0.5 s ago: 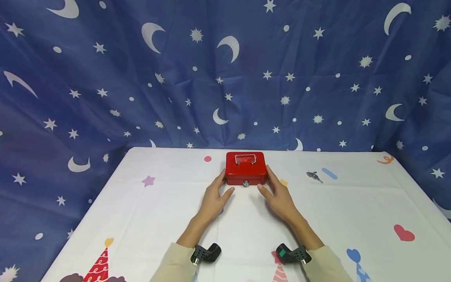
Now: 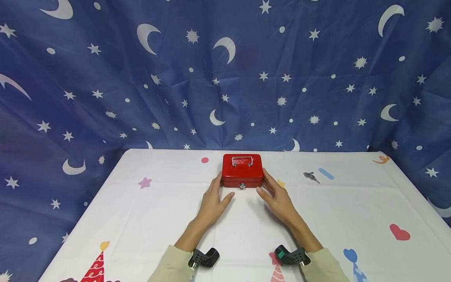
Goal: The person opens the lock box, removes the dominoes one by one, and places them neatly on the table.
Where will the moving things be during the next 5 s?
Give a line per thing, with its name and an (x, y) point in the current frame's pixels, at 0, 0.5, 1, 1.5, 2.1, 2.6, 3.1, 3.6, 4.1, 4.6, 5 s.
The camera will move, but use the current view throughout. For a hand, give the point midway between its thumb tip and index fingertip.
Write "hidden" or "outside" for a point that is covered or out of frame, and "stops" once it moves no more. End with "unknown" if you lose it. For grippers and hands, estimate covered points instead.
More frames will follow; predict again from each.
red metal lock box: (242, 171) (241, 173) (240, 179) (240, 185) (240, 192) (239, 199) (239, 204) stops
left hand: (227, 183) (225, 183) (222, 188) (222, 194) (220, 205) (219, 209) (214, 214) (217, 205) stops
right hand: (259, 179) (260, 179) (258, 185) (259, 191) (261, 201) (264, 204) (266, 205) (263, 200) (259, 202) stops

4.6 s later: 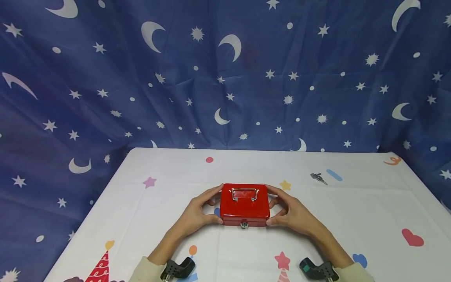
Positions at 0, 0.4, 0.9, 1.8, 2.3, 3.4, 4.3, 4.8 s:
right hand: (264, 204) (265, 204) (264, 204) (266, 201) (267, 200) (269, 194) (270, 195) (277, 191)

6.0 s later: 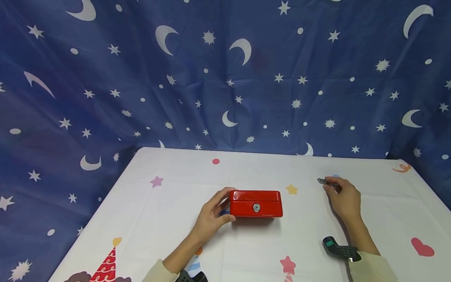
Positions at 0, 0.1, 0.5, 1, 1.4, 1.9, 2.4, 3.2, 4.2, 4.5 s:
small silver keys on a ring: (323, 182) (323, 182) (323, 182) (322, 182) (322, 181) (324, 182) (326, 177) (321, 175) (285, 186) (282, 191)
right hand: (326, 183) (327, 183) (326, 183) (324, 183) (324, 185) (328, 178) (325, 175) (317, 167) (285, 184) (281, 188)

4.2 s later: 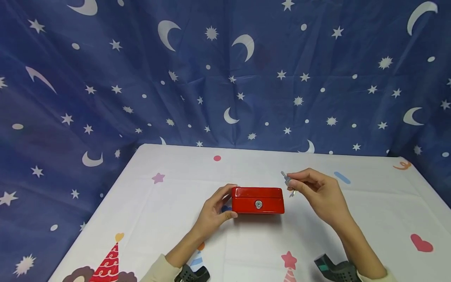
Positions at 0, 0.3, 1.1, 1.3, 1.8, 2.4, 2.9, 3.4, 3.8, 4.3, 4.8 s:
small silver keys on a ring: (288, 183) (285, 188) (270, 208) (268, 208) (267, 210) (264, 209) (262, 210) (262, 210) stops
right hand: (288, 181) (284, 185) (266, 205) (265, 207) (260, 206) (255, 203) (254, 204) (253, 202) (254, 204) stops

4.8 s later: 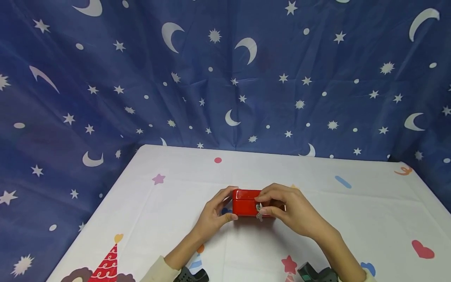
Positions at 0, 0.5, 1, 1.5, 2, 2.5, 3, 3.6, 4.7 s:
right hand: (257, 208) (257, 209) (259, 210) (260, 212) (259, 213) (258, 214) (259, 215) (259, 214) (279, 204)

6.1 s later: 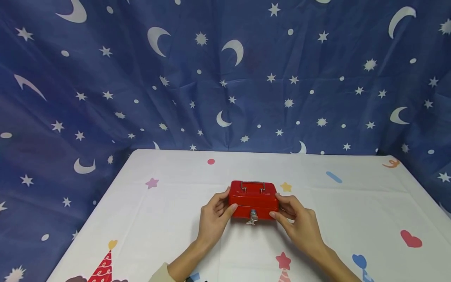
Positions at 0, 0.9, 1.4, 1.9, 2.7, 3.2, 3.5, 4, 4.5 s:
left hand: (233, 198) (235, 203) (235, 206) (234, 200) (235, 199) (234, 195) (235, 191) (236, 187) (236, 184)
right hand: (273, 208) (272, 205) (275, 204) (271, 206) (272, 205) (273, 201) (274, 193) (276, 185) (275, 176)

